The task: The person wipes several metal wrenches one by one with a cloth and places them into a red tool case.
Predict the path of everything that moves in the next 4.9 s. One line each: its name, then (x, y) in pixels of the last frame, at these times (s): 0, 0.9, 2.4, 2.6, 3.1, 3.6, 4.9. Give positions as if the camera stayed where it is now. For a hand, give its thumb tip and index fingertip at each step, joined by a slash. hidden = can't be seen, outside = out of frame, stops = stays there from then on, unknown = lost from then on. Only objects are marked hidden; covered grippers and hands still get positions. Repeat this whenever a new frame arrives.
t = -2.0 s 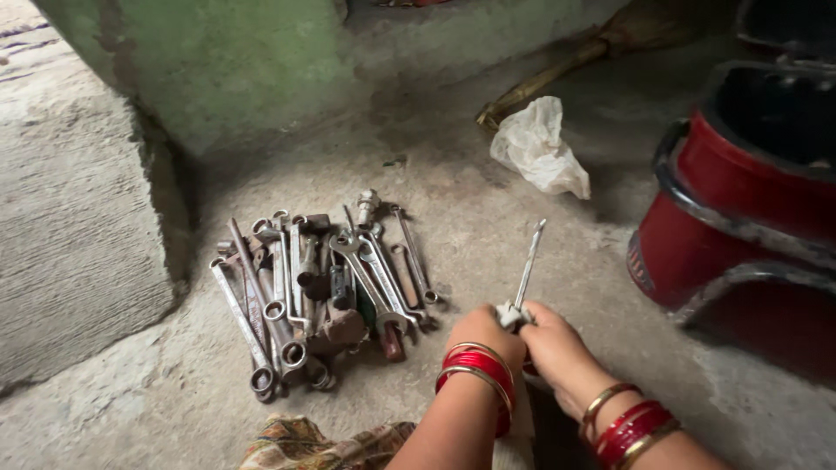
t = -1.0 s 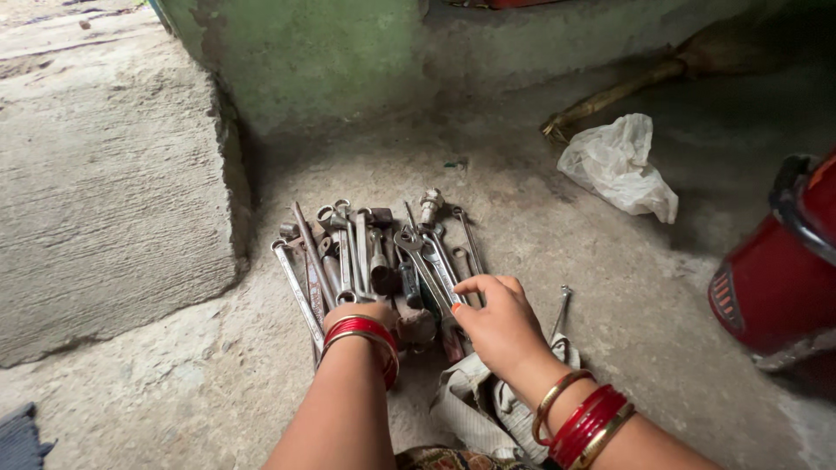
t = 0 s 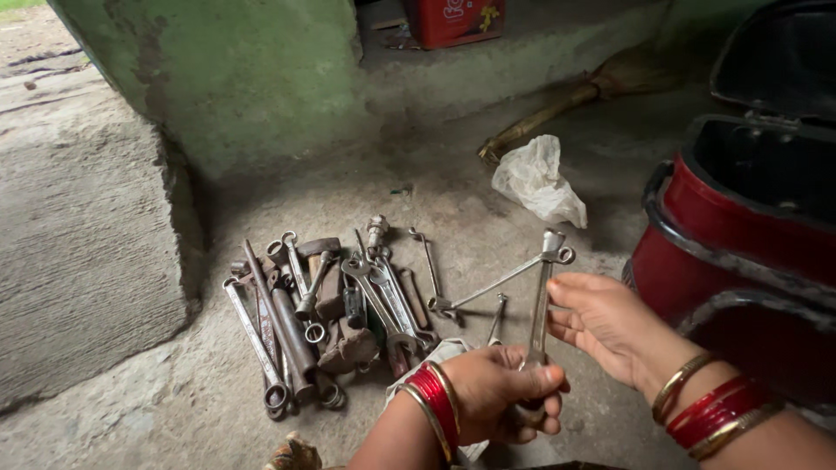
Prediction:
large long ring wrench: (539, 320) (545, 287) (697, 341) (704, 319) (718, 329) (718, 332) (744, 327)
left hand: (554, 369)/(553, 383) (551, 361)/(562, 353) (541, 288)/(547, 234) (560, 298)/(561, 257) (571, 303)/(567, 259) (598, 292)/(601, 249) (646, 290)/(650, 247)
right hand: (554, 284)/(550, 283) (553, 238)/(539, 237) (602, 331)/(582, 285) (625, 328)/(607, 259) (608, 323)/(598, 246) (633, 341)/(622, 276) (683, 383)/(658, 288)

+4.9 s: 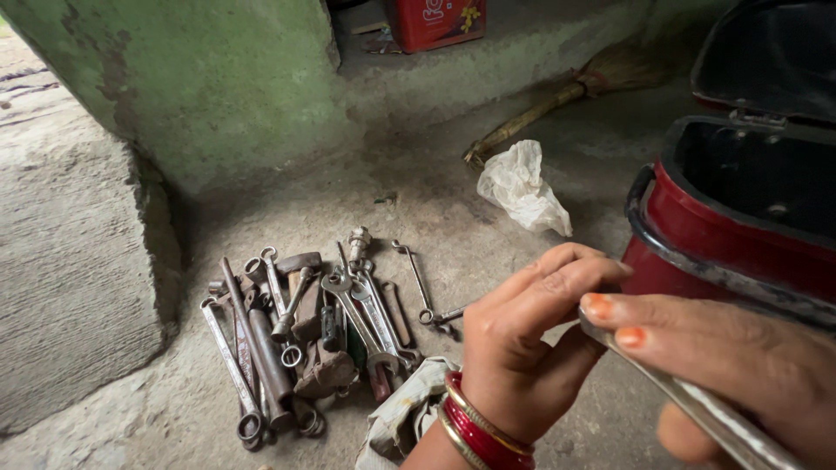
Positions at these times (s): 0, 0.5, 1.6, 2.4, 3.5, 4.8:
off-white wiping cloth: (408, 413) (408, 413) (408, 413) (408, 413) (408, 413) (509, 404)
small thin ring wrench: (476, 332) (476, 332) (476, 332) (476, 332) (476, 332) (552, 356)
large long ring wrench: (692, 402) (677, 392) (686, 402) (647, 428) (412, 270) (296, 357)
left hand: (617, 318)/(618, 273) (641, 334)/(630, 292) (619, 344)/(619, 323) (602, 363)/(603, 332) (478, 334)/(479, 334) (479, 376)/(475, 361)
right hand: (654, 426)/(625, 320) (622, 380)/(594, 327) (610, 391)/(586, 343) (589, 389)/(571, 337) (498, 339)/(489, 331) (597, 376)/(585, 360)

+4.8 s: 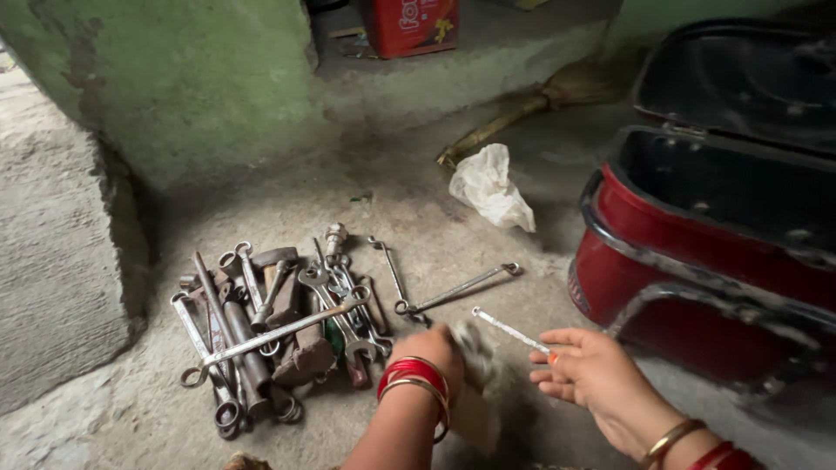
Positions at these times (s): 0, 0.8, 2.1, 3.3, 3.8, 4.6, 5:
off-white wiping cloth: (477, 379) (695, 400) (511, 305) (508, 374) (541, 398) (582, 374) (593, 381)
small thin ring wrench: (515, 333) (627, 319) (567, 370) (567, 357) (532, 313) (576, 397) (595, 374)
left hand: (450, 360)/(446, 347) (616, 425)/(667, 372) (506, 351)/(506, 296) (436, 270)/(461, 283) (522, 303)/(518, 294) (574, 377)/(577, 346) (585, 392)/(589, 345)
right hand: (553, 354)/(544, 342) (614, 385)/(587, 357) (591, 392)/(556, 351) (601, 369)/(571, 341) (579, 404)/(552, 389) (598, 364)/(592, 338) (612, 376)/(593, 350)

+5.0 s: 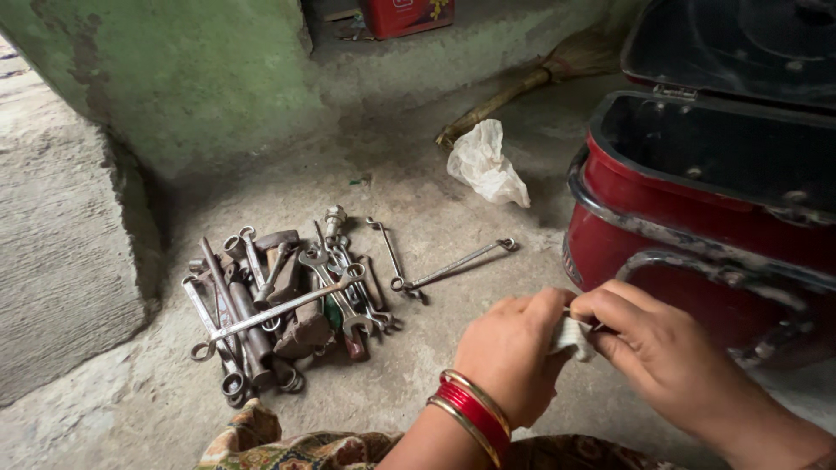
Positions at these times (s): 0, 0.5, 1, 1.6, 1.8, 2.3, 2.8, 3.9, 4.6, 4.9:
off-white wiping cloth: (570, 339) (509, 312) (564, 324) (503, 327) (668, 345) (668, 345) (668, 345) (668, 345) (668, 345) (553, 357)
small thin ring wrench: (544, 320) (575, 300) (541, 308) (614, 264) (641, 247) outside (829, 185) hidden hidden hidden
left hand: (565, 352)/(568, 306) (497, 304)/(507, 296) (540, 315)/(553, 286) (505, 347)/(474, 275) (517, 333)/(501, 256) (745, 150)/(753, 132) (731, 167)/(732, 164) (753, 233)/(741, 157) (440, 342)/(443, 268) (417, 314)/(403, 274)
right hand: (595, 337)/(576, 313) (637, 294)/(631, 289) (604, 307)/(583, 295) (707, 255)/(685, 246) (740, 242)/(720, 232) outside outside outside (601, 329)/(593, 277) (588, 371)/(593, 314)

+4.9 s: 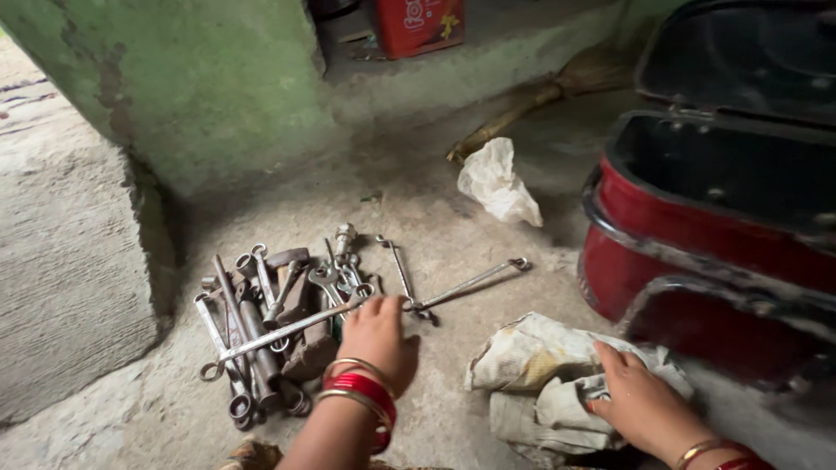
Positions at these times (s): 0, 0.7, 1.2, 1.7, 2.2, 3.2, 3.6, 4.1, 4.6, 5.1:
off-white wiping cloth: (555, 385) (410, 336) (466, 329) (464, 333) (459, 307) (514, 369) (520, 389) (587, 338) (573, 369) (561, 341)
medium offset ring wrench: (468, 285) (468, 285) (468, 283) (477, 314) (495, 298) (551, 335) (558, 336) (565, 332) stops
left hand: (415, 340)/(401, 299) (472, 374)/(455, 330) (465, 346)/(447, 329) (459, 303)/(446, 317) (441, 263)/(449, 273) (561, 351)/(561, 309) (573, 373)/(571, 341) (607, 358)/(576, 288) (587, 363)/(571, 304) (566, 340)/(552, 287)
right hand: (593, 400)/(597, 339) (468, 325)/(458, 324) (522, 281)/(501, 259) (529, 321)/(521, 314) (539, 302)/(527, 302) (588, 306)/(563, 305) (609, 299)/(585, 295) (595, 328)/(576, 310) (605, 318)/(588, 310) (600, 322)/(595, 272)

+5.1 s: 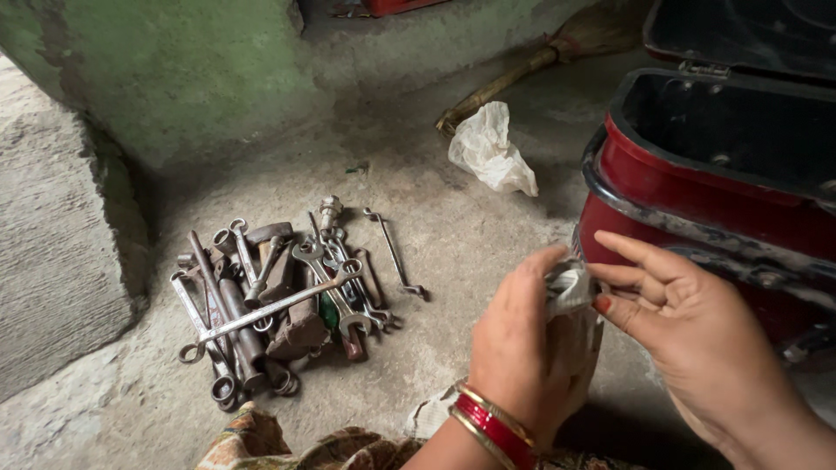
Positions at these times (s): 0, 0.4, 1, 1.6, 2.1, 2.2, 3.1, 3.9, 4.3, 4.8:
off-white wiping cloth: (572, 320) (584, 302) (579, 335) (575, 377) (597, 387) (603, 390) (563, 381) (534, 396) (582, 368) (567, 374)
medium offset ring wrench: (573, 306) (571, 307) (568, 309) (560, 325) (546, 329) (545, 331) (549, 328) (542, 341) (558, 317) (566, 317)
left hand: (573, 318)/(559, 259) (593, 320)/(585, 269) (572, 329)/(570, 286) (579, 349)/(549, 320) (594, 343)/(572, 284) (601, 333)/(579, 277) (569, 341)/(559, 307) (532, 380)/(519, 352) (581, 335)/(568, 311) (576, 334)/(570, 316)
right hand: (607, 297)/(602, 244) (606, 291)/(595, 252) (602, 296)/(593, 270) (583, 302)/(576, 287) (597, 297)/(588, 283) (600, 295)/(592, 288) (600, 292)/(585, 292) (595, 301)/(584, 301) (609, 283)/(594, 287) (616, 275)/(599, 279)

